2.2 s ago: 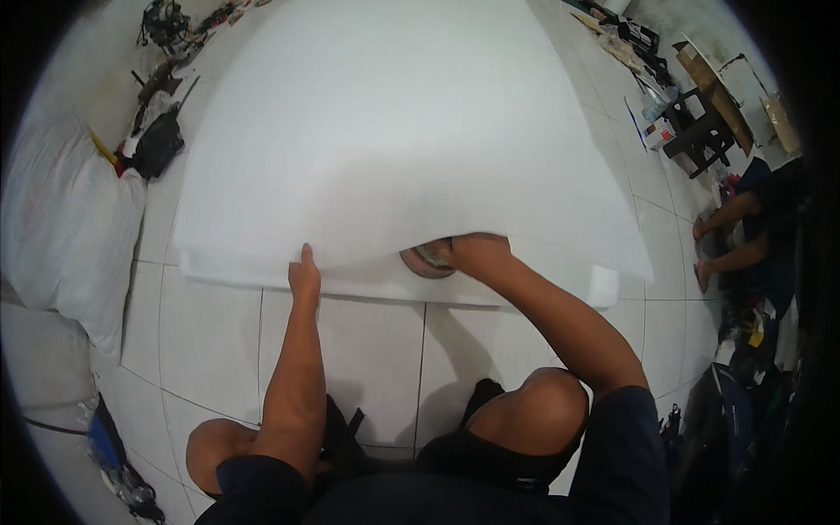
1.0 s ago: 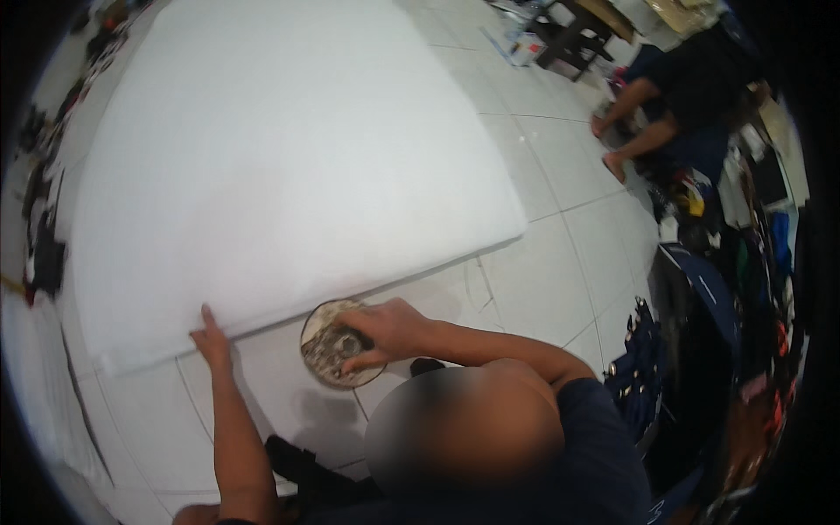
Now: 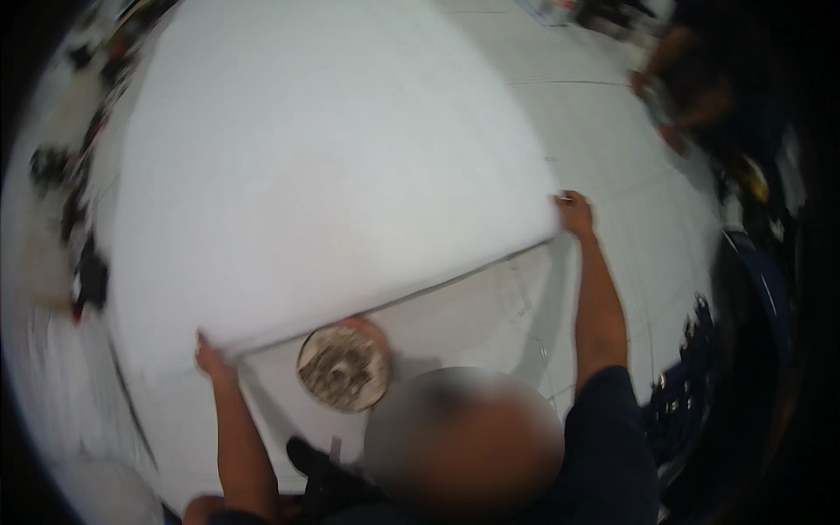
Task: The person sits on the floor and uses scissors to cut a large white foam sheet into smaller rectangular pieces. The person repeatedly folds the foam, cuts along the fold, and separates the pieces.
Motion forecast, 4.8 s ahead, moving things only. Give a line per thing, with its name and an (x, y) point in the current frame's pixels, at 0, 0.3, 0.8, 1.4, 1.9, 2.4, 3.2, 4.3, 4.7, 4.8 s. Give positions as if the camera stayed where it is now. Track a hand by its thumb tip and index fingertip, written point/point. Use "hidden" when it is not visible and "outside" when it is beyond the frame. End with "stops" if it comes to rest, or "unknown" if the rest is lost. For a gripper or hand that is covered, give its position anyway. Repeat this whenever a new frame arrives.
red cement-filled can: (344, 366) (344, 366) (344, 366) (317, 357) (284, 247) (294, 238) stops
large white foam sheet: (328, 164) (285, 196) (269, 196) (244, 193) (264, 172) (239, 66) stops
left hand: (197, 332)/(207, 337) (209, 332)/(216, 346) (218, 342)/(222, 353) (223, 340)/(227, 351) (221, 350)/(225, 364) (220, 513)/(211, 490) (414, 100)/(386, 137) outside outside outside
right hand: (549, 199)/(560, 196) (554, 196)/(563, 190) (401, 314)/(401, 279) (320, 331)/(330, 326) (263, 257)/(272, 233) (708, 438)/(707, 422) (679, 17)/(675, 25) outside outside outside

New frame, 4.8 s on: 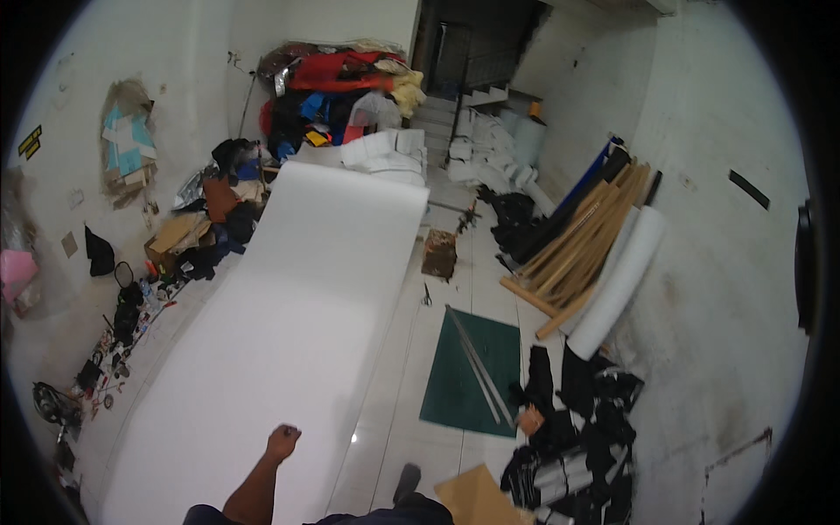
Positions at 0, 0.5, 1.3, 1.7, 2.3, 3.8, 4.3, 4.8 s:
large white foam sheet: (243, 400) (243, 400) (243, 400) (243, 400) (243, 400) (321, 348) (319, 347) (315, 356)
white foam roll with loose end: (344, 220) (344, 220) (346, 217) (346, 218) (346, 239) stops
left hand: (299, 436)/(293, 435) (324, 434)/(316, 438) (392, 334)/(393, 342) (433, 301)/(438, 310) (439, 287)/(444, 294) (358, 351)/(363, 366) (353, 358)/(358, 367) (354, 362)/(356, 371)
right hand: outside (487, 304)/(490, 309) (429, 203)/(429, 212) (407, 196)/(414, 202) (409, 235)/(415, 238) (380, 303)/(382, 310) (376, 305)/(375, 307) (373, 319)/(368, 317)

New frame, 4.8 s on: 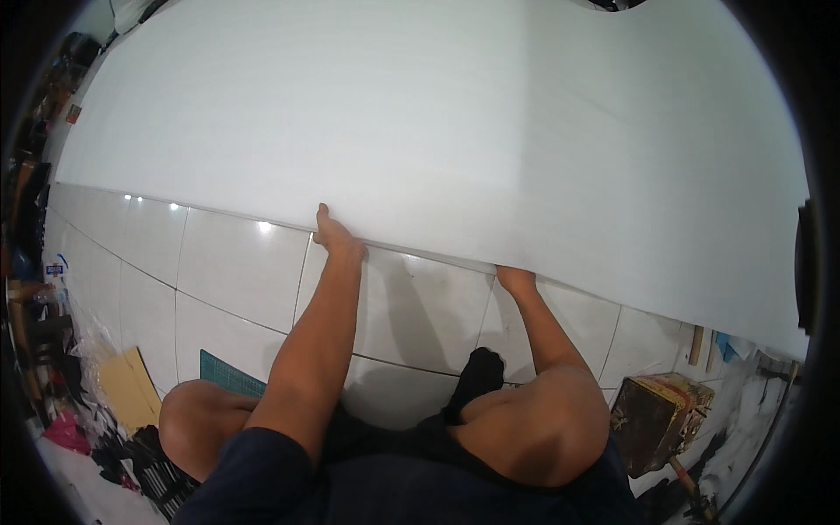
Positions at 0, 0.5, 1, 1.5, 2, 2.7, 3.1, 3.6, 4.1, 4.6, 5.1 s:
large white foam sheet: (322, 105) (321, 111) (262, 100) (264, 76) (321, 99) stops
large black scissors: hidden hidden hidden hidden (578, 405) (561, 394) (492, 330) (481, 307) (485, 301) (494, 260) (511, 227)
left hand: (324, 204)/(327, 218) (332, 206)/(339, 209) (337, 202)/(338, 224) (339, 203)/(323, 223) (476, 285)/(486, 236) (479, 276)/(490, 234) (480, 275)/(490, 239) (489, 274)/(492, 251) (481, 271)/(486, 258) (474, 271)/(480, 262) (471, 275)/(478, 264)
right hand: (495, 253)/(501, 239) (501, 263)/(511, 249) (506, 291)/(520, 290) (490, 274)/(494, 249) (540, 402)/(557, 405) (525, 411)/(530, 407) (501, 376)/(501, 373) (475, 334)/(474, 338) (474, 325)/(476, 335) (484, 281)/(483, 299) (512, 231)/(506, 257)

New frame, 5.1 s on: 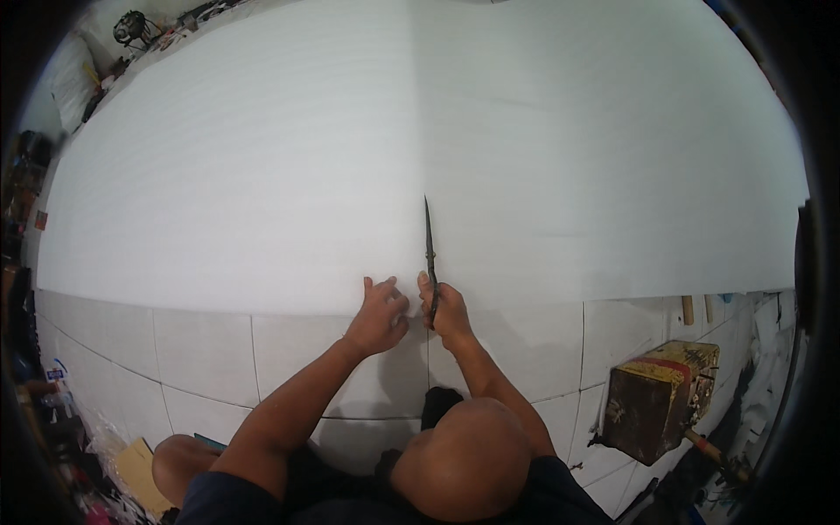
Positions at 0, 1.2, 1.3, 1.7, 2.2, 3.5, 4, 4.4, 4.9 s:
large black scissors: (430, 261) (425, 137) (422, 139) (419, 107) (421, 107) (418, 68) (413, 31) (410, 6) outside
left hand: (401, 321)/(404, 309) (426, 339)/(432, 291) (424, 340)/(430, 292) (432, 327)/(431, 276) (417, 184)/(383, 146) (384, 71)/(365, 58) (381, 85)/(363, 71) stops
right hand: (423, 270)/(428, 295) (416, 139)/(420, 170) (412, 138)/(417, 168) (410, 101)/(415, 127) (409, 120)/(413, 143) (409, 83)/(417, 105) (405, 41)/(411, 56) (406, 4)/(408, 22) outside/(417, 3)

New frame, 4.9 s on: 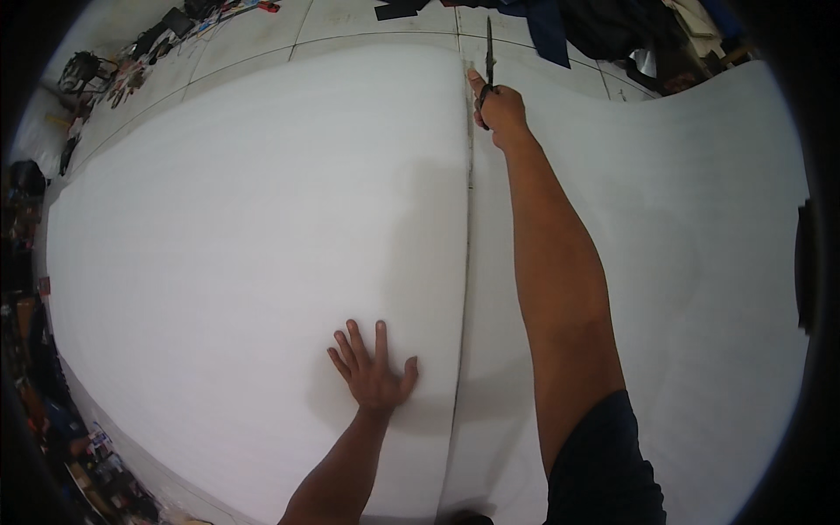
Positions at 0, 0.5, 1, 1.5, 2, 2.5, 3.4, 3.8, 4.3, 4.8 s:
large white foam sheet: (249, 282) (249, 282) (249, 282) (249, 282) (257, 464) (249, 453) (215, 219) stops
white foam roll with loose end: (669, 282) (669, 282) (669, 282) (669, 282) (669, 282) (669, 282) (610, 465) (708, 424) hidden hidden
large black scissors: (490, 70) (496, 411) outside hidden hidden hidden hidden outside outside hidden
left hand: (408, 358)/(376, 325) (399, 345)/(364, 316) (368, 510)/(350, 492) (263, 514)/(272, 507) (282, 486)/(297, 484) (284, 479)/(294, 485) outside outside outside unknown
right hand: (467, 75)/(482, 106) (483, 453)/(494, 452) outside (523, 510)/(531, 503) (443, 506)/(475, 487) (442, 493)/(466, 483) (463, 512)/(472, 494) (583, 485)/(588, 479) unknown

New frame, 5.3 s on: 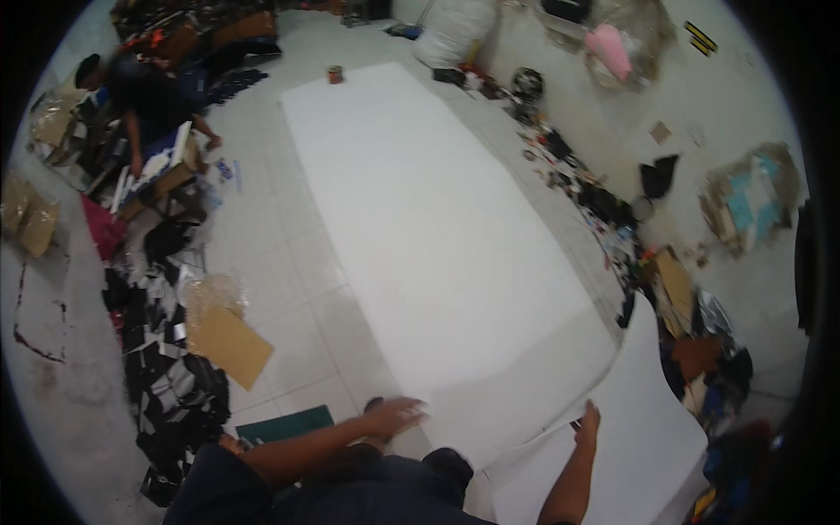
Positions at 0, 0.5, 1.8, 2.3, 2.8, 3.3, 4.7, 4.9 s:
white foam roll with loose end: (617, 446) (598, 355) (421, 135) (366, 72) (355, 33) (352, 12) (342, 67) (346, 62)
left hand: (420, 417)/(419, 405) (215, 276)/(213, 276) (209, 131)/(207, 136) (224, 75)/(225, 76) (284, 38)/(284, 39) (344, 25)/(346, 28) (376, 62)/(380, 64) (371, 71)/(374, 73)
right hand: (589, 401)/(586, 401) (578, 313)/(575, 319) (413, 92)/(421, 101) (370, 55)/(375, 61) (347, 48)/(351, 51) (341, 34)/(343, 37) (310, 77)/(312, 75) (313, 75)/(314, 74)

